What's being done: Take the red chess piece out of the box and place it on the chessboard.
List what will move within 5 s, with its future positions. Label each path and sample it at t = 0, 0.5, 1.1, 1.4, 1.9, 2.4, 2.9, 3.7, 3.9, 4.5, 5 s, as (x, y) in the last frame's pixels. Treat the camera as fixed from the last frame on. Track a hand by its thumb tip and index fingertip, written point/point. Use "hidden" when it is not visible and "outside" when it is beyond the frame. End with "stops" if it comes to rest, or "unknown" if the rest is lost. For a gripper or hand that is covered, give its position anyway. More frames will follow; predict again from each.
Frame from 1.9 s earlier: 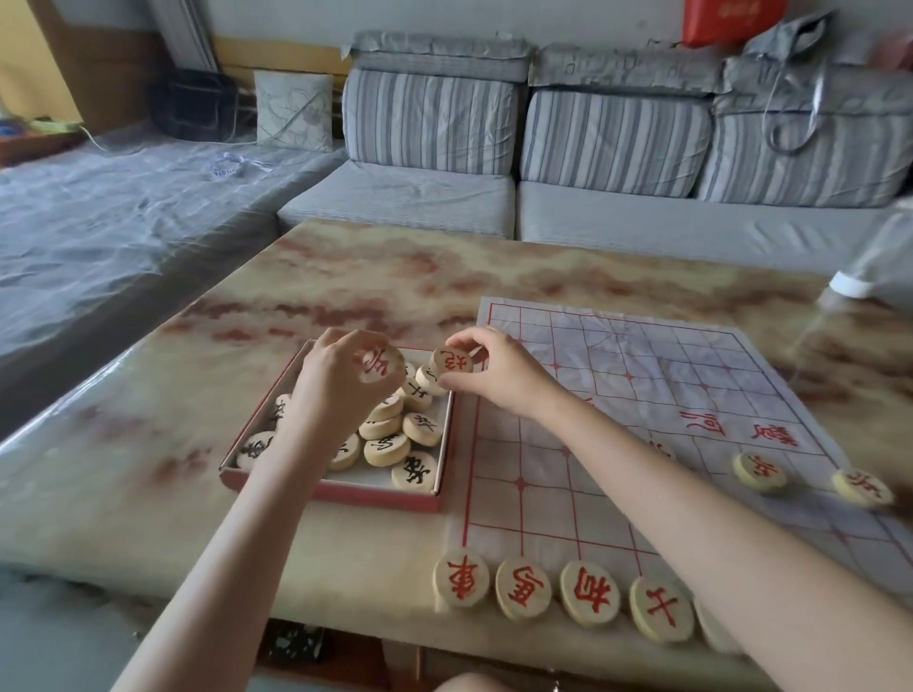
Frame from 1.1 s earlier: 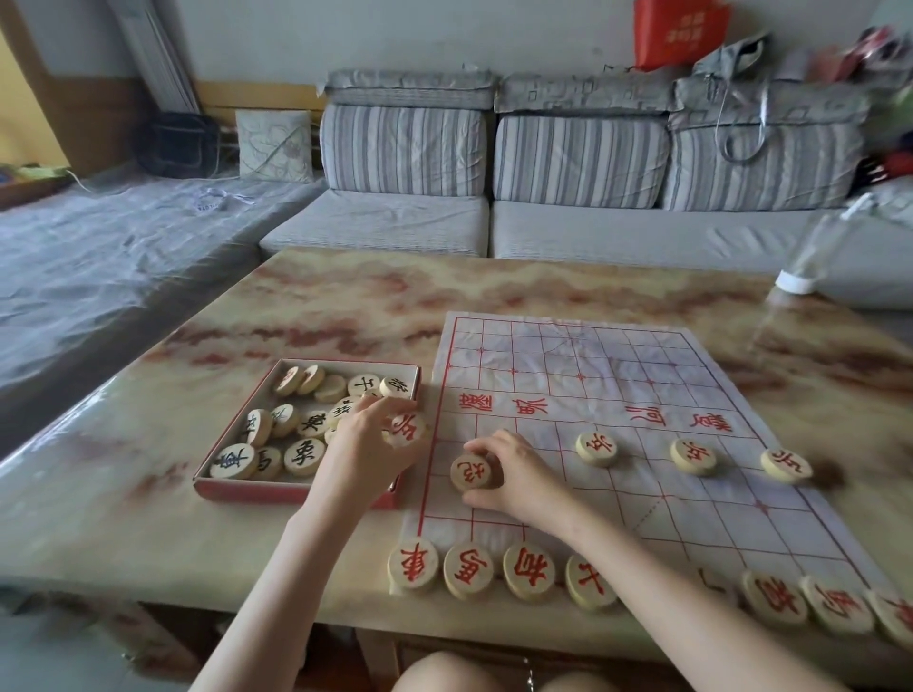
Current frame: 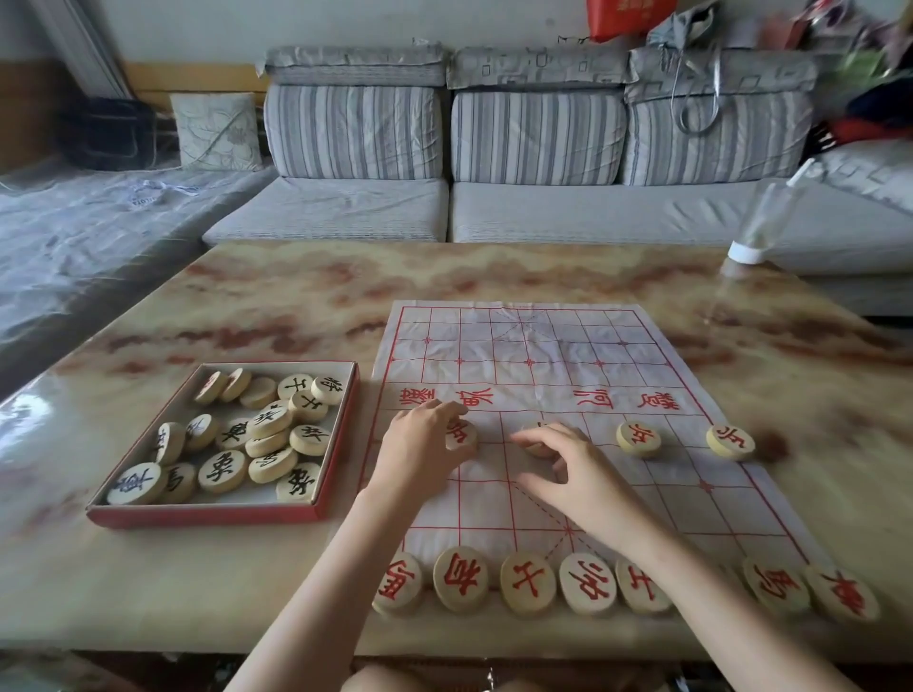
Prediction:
red cannon chess piece: (211, 388) (211, 388) (211, 388) (211, 388) (208, 386) (215, 389) (228, 370) (289, 414) (295, 416) (434, 410) (615, 445)
red soldier chess piece: (235, 384) (235, 384) (235, 384) (235, 384) (232, 382) (242, 385) (297, 366) (372, 435) stops
left hand: (477, 437)/(467, 398) (412, 408)/(412, 391) (205, 421)/(202, 386) (192, 424)/(189, 405) (213, 381)/(205, 370) (223, 383)/(219, 371) (250, 395)/(234, 356) (311, 436)/(298, 393) (318, 439)/(305, 394) (454, 438)/(445, 385) (636, 475)/(626, 418)
right hand: (516, 473)/(505, 436) (483, 456)/(477, 422) (332, 432)/(327, 401) (294, 425)/(290, 396) (235, 388)/(239, 363) (229, 395)/(241, 366) (281, 385)/(288, 346) (365, 450)/(368, 409) (364, 448)/(369, 406) (492, 426)/(493, 391) (672, 450)/(675, 411)

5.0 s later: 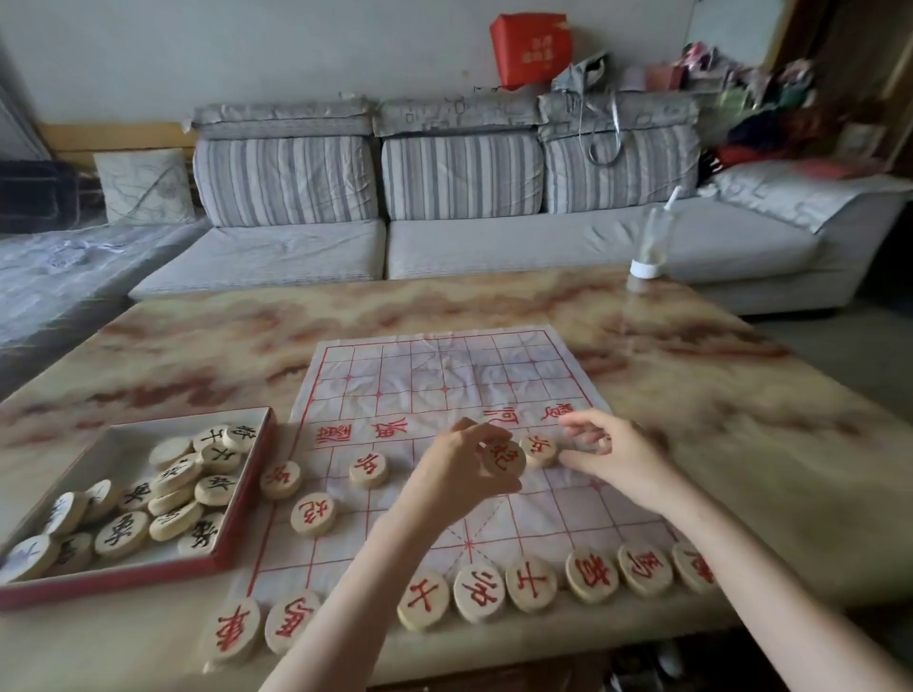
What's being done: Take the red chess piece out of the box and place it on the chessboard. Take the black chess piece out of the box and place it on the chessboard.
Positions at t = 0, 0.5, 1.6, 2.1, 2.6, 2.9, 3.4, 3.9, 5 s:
red cannon chess piece: (502, 458) (588, 470) (590, 483) (590, 483) (590, 483) (590, 483) (590, 483) hidden hidden
black soldier chess piece: (165, 473) (165, 473) (165, 473) (165, 473) (165, 473) (161, 475) (209, 429) (301, 390) (310, 394)
black soldier chess piece: (211, 490) (211, 490) (211, 490) (211, 490) (211, 490) (212, 486) (274, 414) (372, 388) (376, 392)
left hand: (520, 483)/(511, 431) (608, 498)/(596, 449) (488, 460)/(481, 415) (257, 475)/(260, 446) (168, 477)/(161, 461) (183, 471)/(181, 464) (228, 436)/(216, 408) (307, 383)/(307, 371) (225, 455)/(220, 427)
right hand: (552, 455)/(554, 420) (614, 468)/(608, 436) (553, 466)/(548, 432) (382, 466)/(377, 433) (211, 477)/(215, 452) (189, 488)/(210, 460) (260, 430)/(268, 402) (359, 398)/(364, 375) (265, 407)/(255, 385)

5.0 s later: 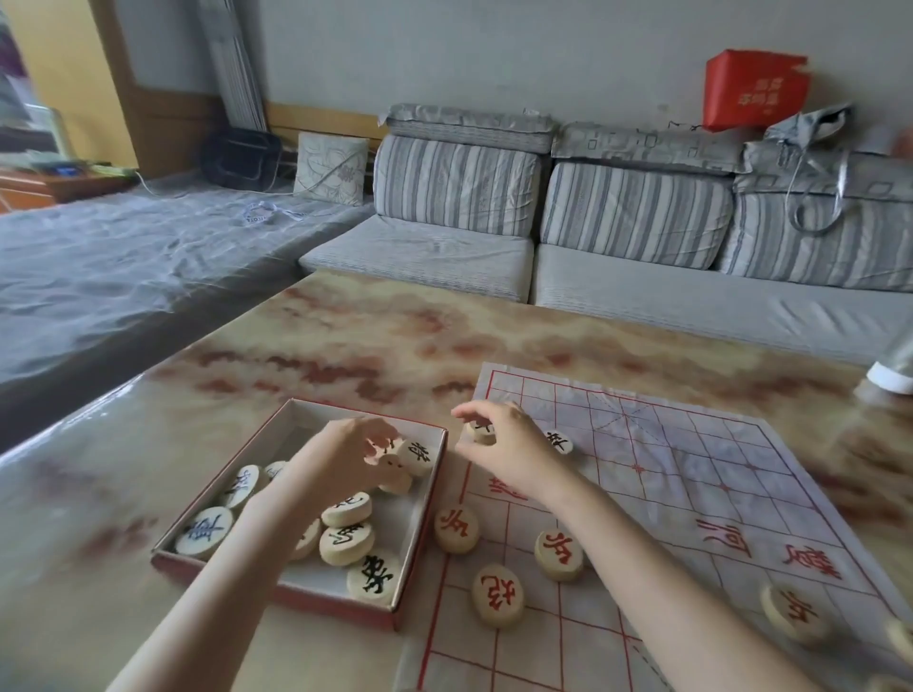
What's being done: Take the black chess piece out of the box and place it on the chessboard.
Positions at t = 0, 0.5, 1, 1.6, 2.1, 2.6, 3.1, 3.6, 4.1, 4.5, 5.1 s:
black advisor chess piece: hidden (382, 467) (497, 432) (591, 394) stops
black general chess piece: (415, 455) (416, 452) (567, 429) (632, 392) (619, 393) stops
black soldier chess piece: (342, 446) (342, 446) (342, 446) (342, 446) (342, 446) (342, 446) (342, 446) (339, 444) (342, 423) (379, 413) (537, 420)
black advisor chess piece: (382, 446) (382, 446) (382, 446) (382, 446) (382, 446) (382, 446) (382, 446) (381, 448) (396, 444) (452, 425) (627, 446)
left hand: (402, 475)/(400, 439) (399, 472)/(396, 439) (517, 445)/(507, 409) (599, 398)/(591, 375) (602, 392)/(589, 370) (562, 377)/(558, 363) (401, 406)/(410, 391) (348, 461)/(350, 426) (342, 413)/(342, 426) (358, 400)/(387, 393) (553, 444)/(545, 403)
right hand: (459, 437)/(449, 406) (397, 457)/(402, 432) (552, 450)/(559, 409) (621, 386)/(631, 380) (611, 394)/(629, 377) (620, 391)/(615, 378) (461, 420)/(449, 402) (392, 457)/(369, 423) (382, 450)/(383, 415) (437, 435)/(440, 396) (613, 458)/(611, 426)

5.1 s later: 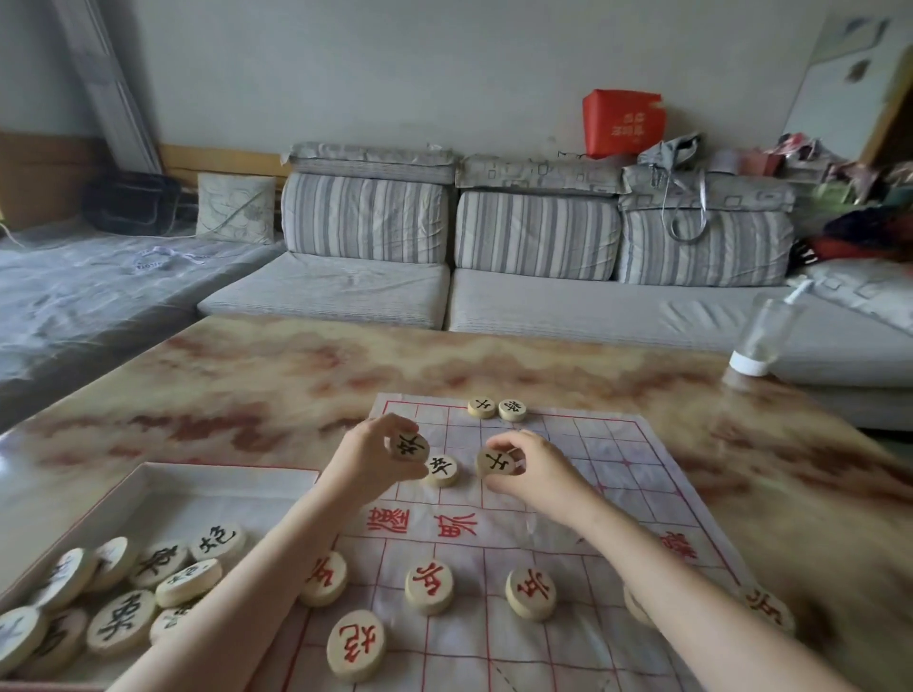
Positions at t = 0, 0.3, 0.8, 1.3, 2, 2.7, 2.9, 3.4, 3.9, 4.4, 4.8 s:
black soldier chess piece: (408, 448) (488, 445) (525, 463) (525, 475) stops
black advisor chess piece: (498, 461) (564, 440) (591, 429) (580, 412) (545, 411) stops
black cannon chess piece: (217, 541) (217, 541) (217, 541) (217, 541) (217, 541) (217, 541) (217, 541) (217, 541) (207, 517) (212, 484) (285, 459)
black cannon chess piece: (188, 582) (188, 582) (188, 582) (188, 582) (188, 582) (188, 582) (188, 582) (188, 582) (187, 583) (227, 550) (339, 489)
left hand: (424, 470)/(417, 430) (508, 466)/(492, 419) (542, 482)/(528, 444) (537, 480)/(524, 444) (518, 453)/(511, 437) (387, 435)/(394, 418) (285, 481)/(296, 466) (231, 546)/(227, 510) (232, 535)/(227, 498) (234, 491)/(227, 461) (306, 469)/(300, 440)
right hand: (484, 476)/(483, 443) (545, 449)/(551, 420) (575, 436)/(581, 411) (568, 416)/(579, 397) (534, 424)/(545, 394) (458, 424)/(450, 406) (360, 459)/(352, 446) (205, 599)/(214, 560) (153, 595)/(224, 558) (197, 561)/(230, 520) (317, 504)/(335, 465)

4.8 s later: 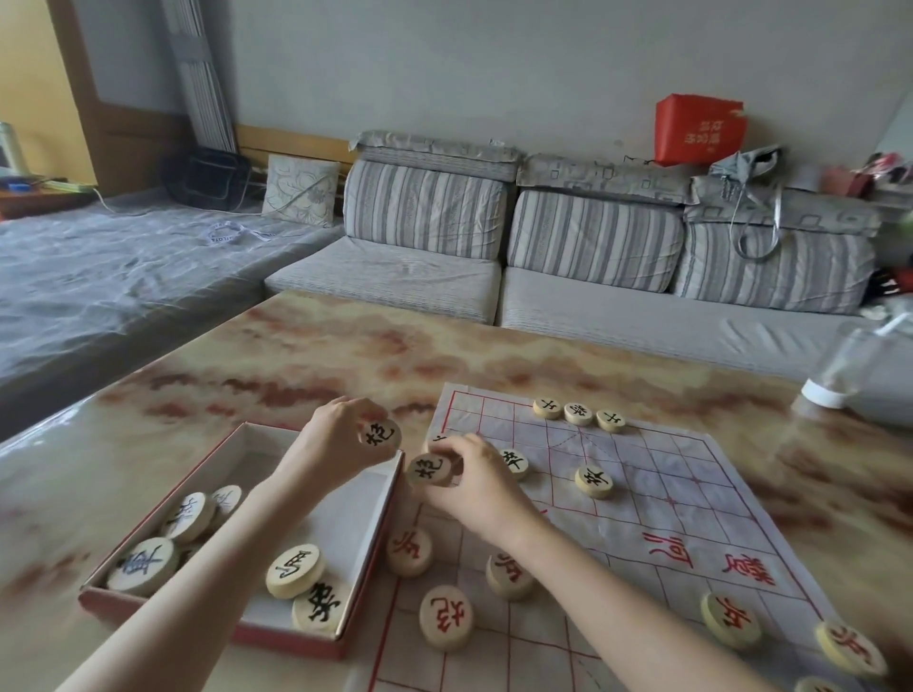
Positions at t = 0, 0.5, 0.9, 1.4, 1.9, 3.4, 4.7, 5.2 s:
black cannon chess piece: (378, 435) (480, 420) (479, 430) stops
black cannon chess piece: (429, 469) (554, 458) (582, 469) (698, 470) stops
black horse chess piece: (295, 569) (295, 569) (295, 569) (295, 569) (295, 569) (287, 564) (434, 453) (615, 453)
black elephant chess piece: (321, 605) hidden hidden hidden hidden (321, 601) (521, 493) (699, 453)
left hand: (395, 447)/(389, 419) (491, 419)/(487, 410) (498, 433)/(482, 411) (562, 431)/(560, 413) (562, 445)/(564, 430) (302, 593)/(316, 549) (443, 482)/(444, 429) (627, 478)/(617, 425)
right hand: (410, 480)/(424, 446) (538, 465)/(549, 439) (568, 478)/(578, 454) (680, 473)/(694, 461) (682, 471)/(700, 457) (318, 617)/(325, 557) (495, 498)/(498, 463) (676, 457)/(688, 439)

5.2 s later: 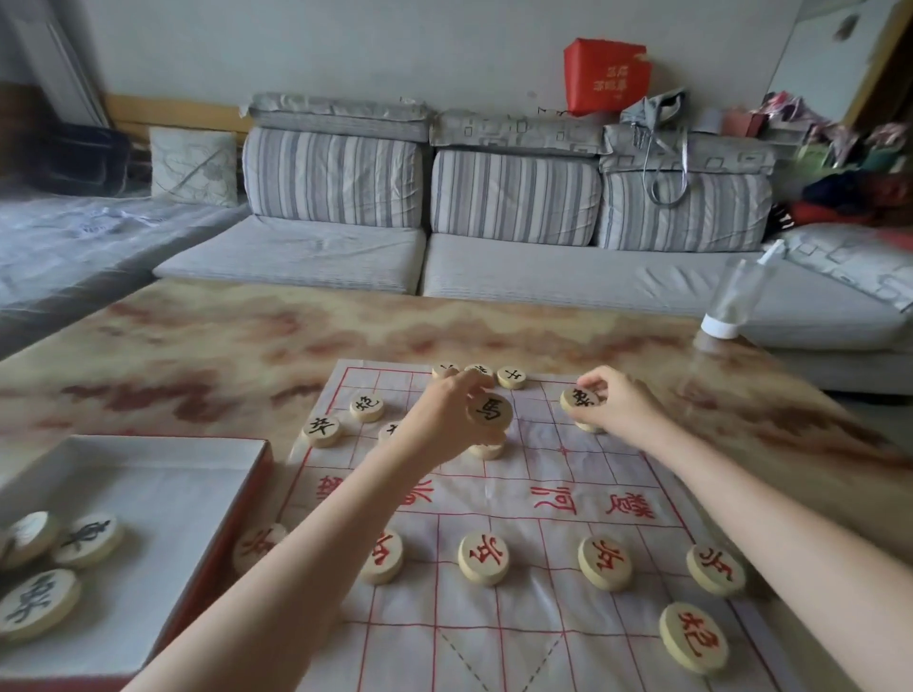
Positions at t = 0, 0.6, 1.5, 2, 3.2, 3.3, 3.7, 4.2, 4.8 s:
black horse chess piece: (489, 411) (503, 398) (576, 374) (576, 380) (560, 381) stops
black elephant chess piece: (581, 399) (548, 373) hidden hidden (529, 378) stops
black chariot chess piece: (87, 539) hidden hidden hidden hidden hidden (81, 529) (88, 494) (130, 439)
black elephant chess piece: (36, 602) (36, 602) (36, 602) (36, 602) (36, 602) (36, 602) (36, 602) (49, 594) (218, 485)
left hand: (504, 435)/(495, 381) (518, 419)/(507, 379) (585, 377)/(582, 350) (590, 381)/(575, 354) (147, 495)/(170, 466) (99, 526)/(128, 488) (106, 547)/(129, 493) (109, 497)/(118, 461) (157, 449)/(156, 418)
right hand: (561, 406)/(576, 386) (534, 376)/(546, 362) (634, 376)/(629, 367) (631, 395)/(624, 382) (295, 472)/(294, 445) (229, 510)/(229, 474) (93, 586)/(88, 543) outside/(37, 578) (170, 511)/(201, 452)

